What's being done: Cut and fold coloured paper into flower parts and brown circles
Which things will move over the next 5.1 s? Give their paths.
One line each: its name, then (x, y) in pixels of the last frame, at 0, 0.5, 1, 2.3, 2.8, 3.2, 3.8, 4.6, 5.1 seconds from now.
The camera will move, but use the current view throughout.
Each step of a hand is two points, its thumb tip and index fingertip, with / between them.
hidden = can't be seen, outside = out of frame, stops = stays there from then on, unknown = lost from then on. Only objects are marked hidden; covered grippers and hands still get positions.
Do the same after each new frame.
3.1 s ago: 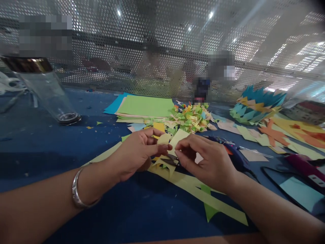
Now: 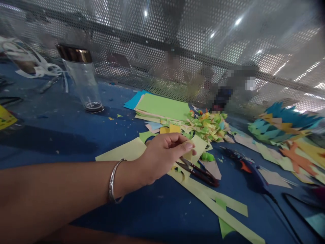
pale yellow paper petal: (187, 150) (189, 145) (197, 151) (197, 152) (193, 156) (196, 156) (200, 157) (198, 149) (197, 150)
left hand: (196, 143)/(195, 152) (201, 145)/(195, 151) (201, 150)/(202, 159) (197, 153)/(193, 163) (200, 162)/(195, 166) (203, 162)/(197, 168) (208, 165)/(201, 169) (202, 152)/(198, 155) (189, 128)/(186, 138)

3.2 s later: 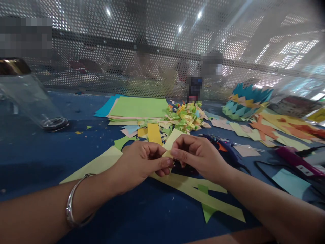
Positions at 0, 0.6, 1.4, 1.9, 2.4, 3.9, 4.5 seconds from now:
pale yellow paper petal: (168, 155) (170, 156) (168, 148) (168, 148) (166, 154) (176, 160) (176, 160)
bright yellow paper petal: hidden hidden hidden hidden (139, 150) (168, 141) (172, 144)
left hand: (175, 160)/(172, 167) (178, 162)/(174, 167) (172, 151)/(170, 154) (156, 129)/(157, 139) (141, 153)/(140, 151) (173, 140)/(170, 140) (180, 147)/(181, 146)
right hand: (170, 152)/(175, 155) (173, 150)/(179, 155) (175, 148)/(179, 152) (176, 147)/(180, 153) (174, 155)/(178, 160) (177, 154)/(172, 152) (180, 146)/(181, 148)

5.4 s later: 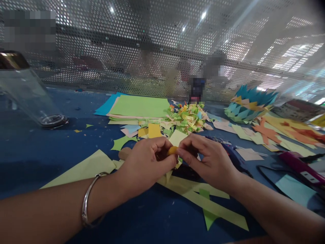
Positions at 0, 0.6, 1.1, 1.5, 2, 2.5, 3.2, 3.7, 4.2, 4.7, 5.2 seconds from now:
bright yellow paper petal: (173, 150) (175, 152) (176, 152) (178, 151) (168, 140) (170, 145) (175, 147) (178, 146) (179, 148) stops
left hand: (179, 157)/(175, 162) (175, 158)/(172, 161) (177, 154)/(175, 144) (180, 152)/(178, 152) (173, 140)/(166, 144) (174, 146)/(169, 151) (181, 143)/(179, 149) (183, 145)/(182, 149) (183, 148)/(182, 151) (182, 150)/(180, 154) (183, 146)/(183, 156)
right hand: (180, 151)/(183, 154) (182, 159)/(185, 159) (183, 159)/(184, 160) (187, 157)/(187, 158) (183, 155)/(179, 151) (178, 161)/(173, 158) (183, 152)/(184, 154) (182, 152)/(184, 151) (182, 152)/(184, 151) (182, 153)/(184, 149) (182, 153)/(182, 149)

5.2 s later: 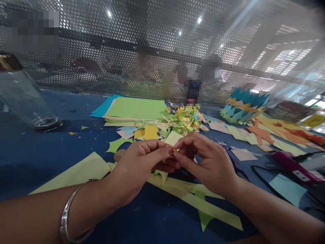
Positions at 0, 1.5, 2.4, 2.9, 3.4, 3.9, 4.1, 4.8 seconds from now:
bright yellow paper petal: (174, 150) (172, 151) (172, 152) (177, 146) (178, 142) (172, 147) stops
left hand: (178, 148)/(178, 157) (179, 155)/(177, 159) (183, 155)/(180, 163) (176, 150)/(173, 162) (169, 151)/(171, 154) (172, 143)/(172, 144) (171, 142)/(172, 142) (172, 144)/(166, 142)
right hand: (177, 154)/(177, 151) (176, 148)/(181, 154) (179, 145)/(180, 153) (183, 141)/(186, 148) (183, 141)/(185, 146) (179, 148)/(181, 150) (179, 148)/(180, 151) (178, 153)/(178, 152)

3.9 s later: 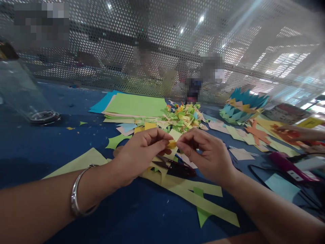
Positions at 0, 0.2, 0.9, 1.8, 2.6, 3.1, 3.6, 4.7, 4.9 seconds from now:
left hand: (173, 141)/(173, 142) (172, 139)/(172, 139) (173, 141)/(167, 139) (174, 145)/(170, 135) (174, 147)/(168, 132) (174, 146)/(166, 137) (173, 145)/(165, 140) (171, 147)/(166, 138) (169, 145)/(166, 138)

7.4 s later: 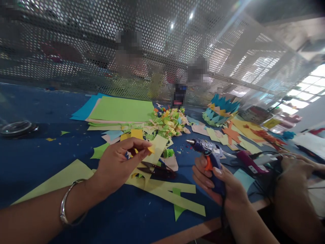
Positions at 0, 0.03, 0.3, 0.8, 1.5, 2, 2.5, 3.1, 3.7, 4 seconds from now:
bright yellow paper petal: (151, 149) (151, 149) (153, 151) (154, 156) (156, 162) (156, 162) (156, 161) (154, 154) stops
blue hot glue gun: (209, 152) (209, 153) (204, 159) (201, 164) (200, 168) (201, 169) (202, 169) (202, 160) (199, 147) (192, 153)
left hand: (149, 150)/(150, 147) (149, 150)/(151, 147) (148, 152)/(151, 148) (149, 156)/(154, 152) (150, 159)/(156, 156) (151, 159)/(156, 157) (151, 158)/(155, 156) (153, 155)/(154, 148) stops
right hand: (213, 170)/(205, 168) (212, 171)/(204, 170) (198, 172)/(195, 175) (191, 177)/(195, 188) (189, 179)/(191, 184) (189, 178)/(190, 174) (190, 177)/(192, 183) (194, 171)/(204, 189) (199, 150)/(208, 158) (175, 157)/(178, 154)

